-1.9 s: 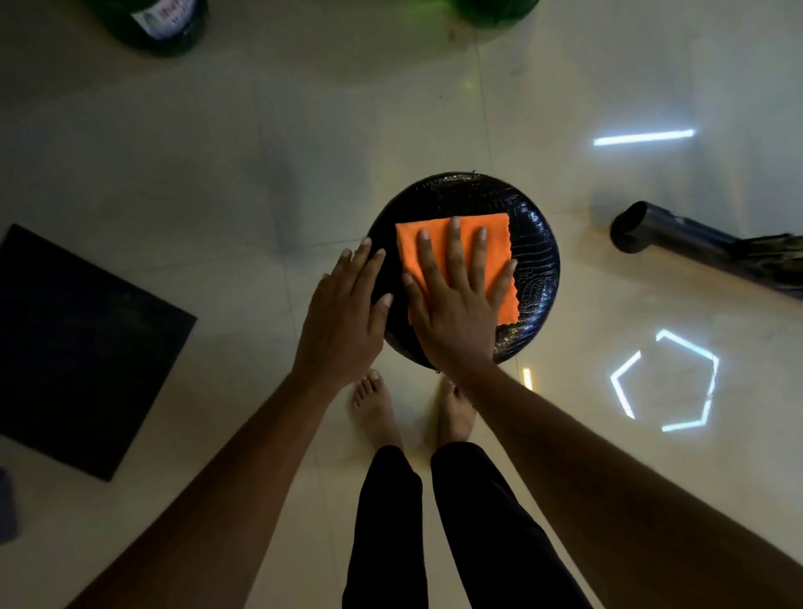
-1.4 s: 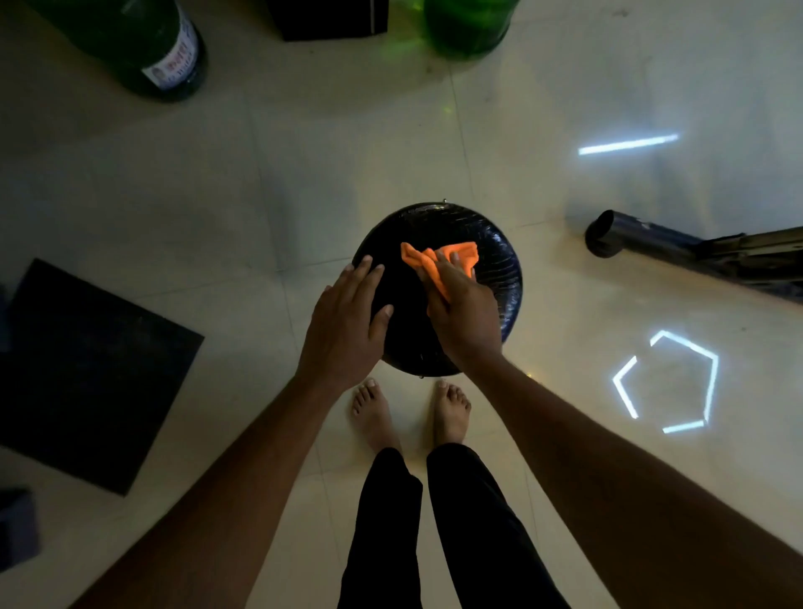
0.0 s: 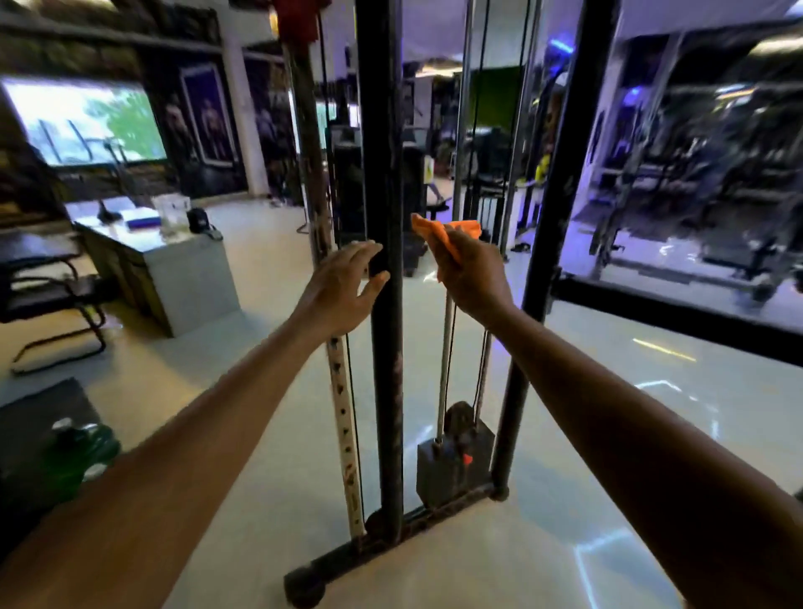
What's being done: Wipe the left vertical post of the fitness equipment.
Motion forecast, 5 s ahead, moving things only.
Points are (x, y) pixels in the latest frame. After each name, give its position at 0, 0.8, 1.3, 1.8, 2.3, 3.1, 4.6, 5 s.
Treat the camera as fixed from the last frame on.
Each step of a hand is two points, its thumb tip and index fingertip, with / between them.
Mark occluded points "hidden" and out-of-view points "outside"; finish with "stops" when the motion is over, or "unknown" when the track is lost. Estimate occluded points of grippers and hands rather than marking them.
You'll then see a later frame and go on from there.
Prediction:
orange cloth: (445, 235) outside outside outside outside (393, 7) (386, 52) (386, 48)
left hand: (385, 273)/(377, 246) outside outside outside outside outside outside outside
right hand: (433, 237)/(431, 233) outside outside outside outside (378, 15)/outside (374, 54)/(392, 14) (372, 49)/(392, 9)

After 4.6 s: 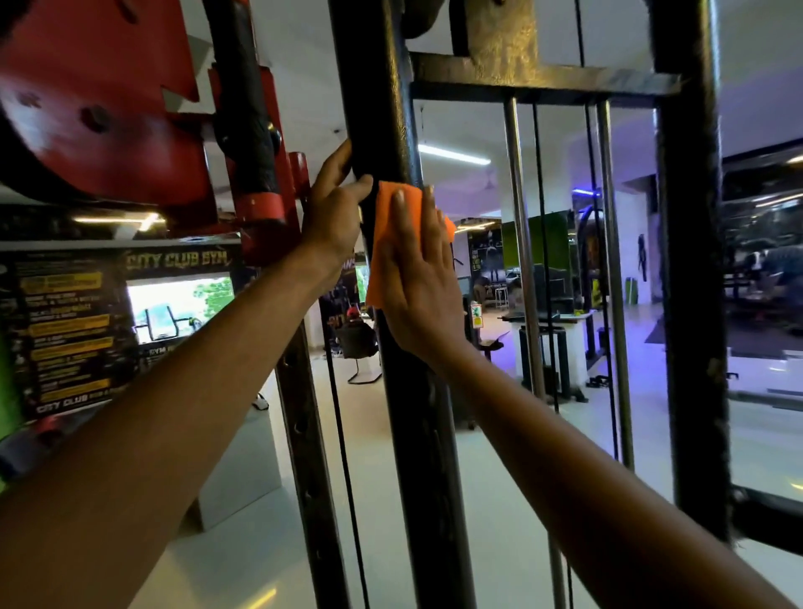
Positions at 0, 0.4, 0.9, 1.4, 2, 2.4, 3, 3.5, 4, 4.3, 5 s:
orange cloth: (406, 241) (406, 235) (427, 305) (432, 340) (429, 377) (430, 409) (426, 395) (429, 424) (437, 472) (441, 509) (450, 566)
left hand: (366, 175)/(364, 137) (356, 175)/(371, 150) (371, 195)/(375, 162) (378, 224)/(362, 188) (382, 257)/(364, 219) (382, 264)/(364, 224) (392, 312)/(386, 276) (396, 358)/(396, 330) (400, 395)/(396, 366) (402, 405)/(398, 378) (407, 457)/(399, 428)
right hand: (388, 247)/(411, 195) (385, 241)/(409, 189) (396, 318)/(417, 265) (407, 348)/(426, 298) (409, 383)/(425, 331) (412, 417)/(429, 366) (410, 403)/(434, 353) (413, 431)/(436, 381) (418, 483)/(443, 430) (421, 529)/(447, 471) (426, 588)/(460, 525)

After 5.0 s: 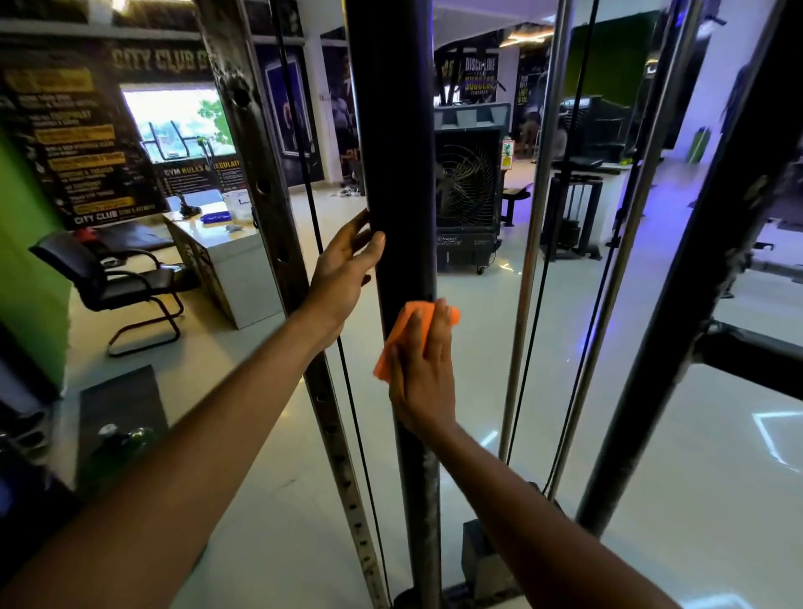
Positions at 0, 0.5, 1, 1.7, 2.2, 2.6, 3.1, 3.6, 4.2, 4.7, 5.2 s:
orange cloth: (414, 335) (423, 357) (422, 369) (415, 362) (421, 415) (427, 450) (428, 503) (429, 511) (431, 506) (427, 511) (428, 526)
left hand: (381, 235)/(377, 210) (382, 271)/(380, 253) (384, 294)/(381, 278) (382, 320)/(384, 304) (388, 353)/(390, 336) (392, 397)/(399, 387) (393, 438)/(403, 418) (403, 473)/(414, 464) (401, 482)/(402, 460) (403, 496)/(405, 474) (410, 504)/(407, 482)
right hand: (392, 350)/(428, 304) (399, 381)/(419, 331) (401, 391)/(426, 344) (397, 381)/(427, 337) (404, 434)/(428, 398) (410, 468)/(430, 432) (413, 509)/(430, 483) (413, 521)/(432, 494) (413, 519)/(430, 487) (409, 522)/(431, 493) (409, 540)/(430, 514)

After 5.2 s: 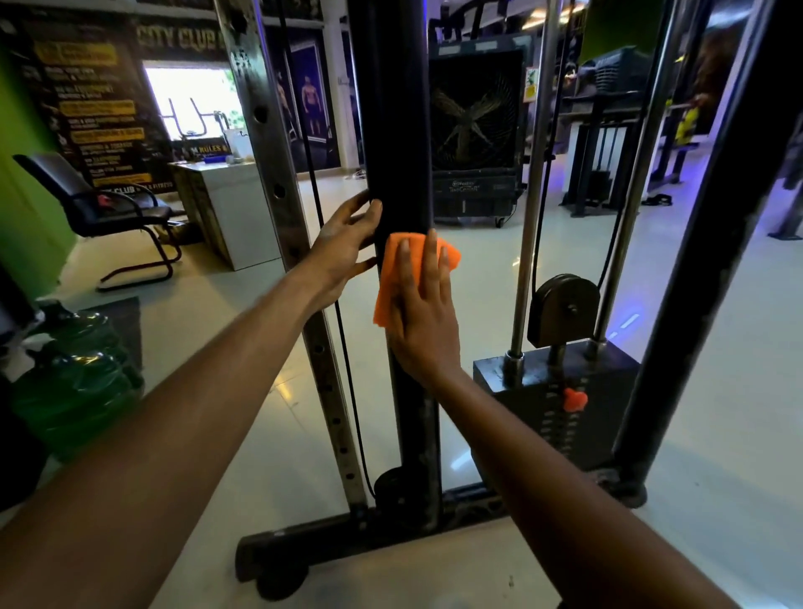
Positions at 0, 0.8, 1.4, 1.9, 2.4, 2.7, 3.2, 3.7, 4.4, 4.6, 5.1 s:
orange cloth: (413, 275) (412, 317) (415, 354) (420, 403) (421, 428) (421, 434) (421, 463) (424, 472) (431, 507) (427, 498) (432, 510)
left hand: (380, 207)/(379, 191) (383, 276)/(380, 262) (388, 303)/(387, 287) (397, 344)/(392, 328) (397, 378)/(393, 361) (398, 385)/(394, 368) (401, 421)/(400, 403) (405, 449)/(401, 430) (406, 474)/(400, 446) (402, 489)/(399, 460) (395, 527)/(390, 490)
right hand: (383, 303)/(416, 245) (381, 338)/(420, 291) (395, 372)/(426, 332) (402, 418)/(426, 383) (407, 440)/(429, 410) (408, 449)/(429, 413) (411, 474)/(432, 443) (416, 480)/(434, 449) (423, 524)/(433, 490) (422, 508)/(441, 477) (420, 518)/(445, 490)

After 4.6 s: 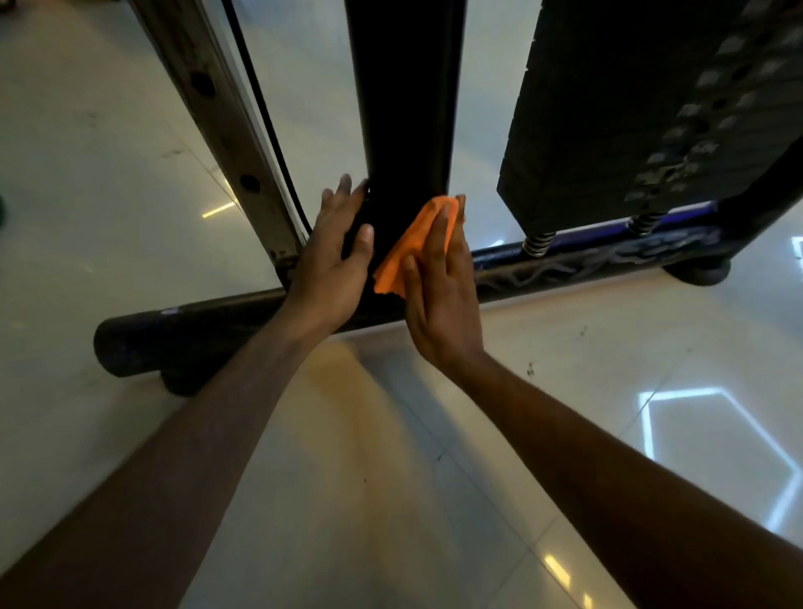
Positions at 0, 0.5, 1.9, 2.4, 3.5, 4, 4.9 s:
orange cloth: (419, 245) (425, 274) (449, 285) (363, 310) (364, 305) (357, 318) (214, 311)
left hand: (369, 224)/(364, 170) (361, 296)/(347, 230) (352, 335)/(336, 282) (270, 336)/(256, 304) (270, 333)/(259, 292) (256, 336)/(253, 296) (135, 341)/(82, 326)
right hand: (408, 261)/(448, 207) (403, 285)/(448, 243) (434, 318)/(454, 270) (323, 335)/(339, 288) (336, 335)/(343, 288) (339, 350)/(340, 302) (167, 339)/(163, 294)

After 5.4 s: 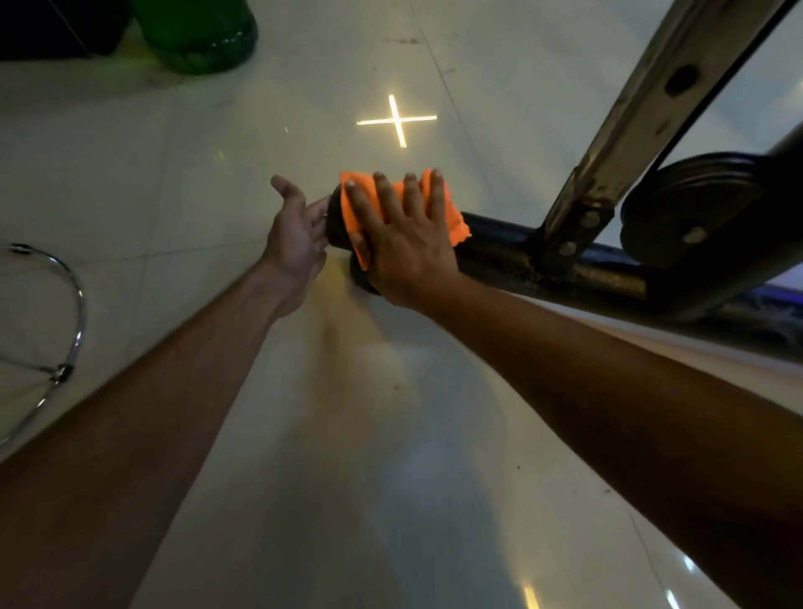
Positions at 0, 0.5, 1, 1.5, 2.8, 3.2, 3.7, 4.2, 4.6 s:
orange cloth: (401, 213) (397, 220) (411, 224) (427, 227) (487, 239) (489, 242) (545, 305) (790, 378) outside
left hand: (279, 178)/(354, 198) (241, 169)/(343, 213) (241, 164)/(341, 221) (241, 163)/(335, 222) (418, 258)/(417, 193) (421, 261)/(421, 194) (483, 317)/(483, 260) (730, 375)/(769, 311) (743, 333)/outside
right hand: (360, 235)/(360, 180) (359, 250)/(356, 186) (373, 253)/(369, 191) (392, 256)/(392, 197) (453, 270)/(458, 207) (457, 267)/(461, 210) (540, 328)/(533, 284) (800, 396)/(789, 355) outside

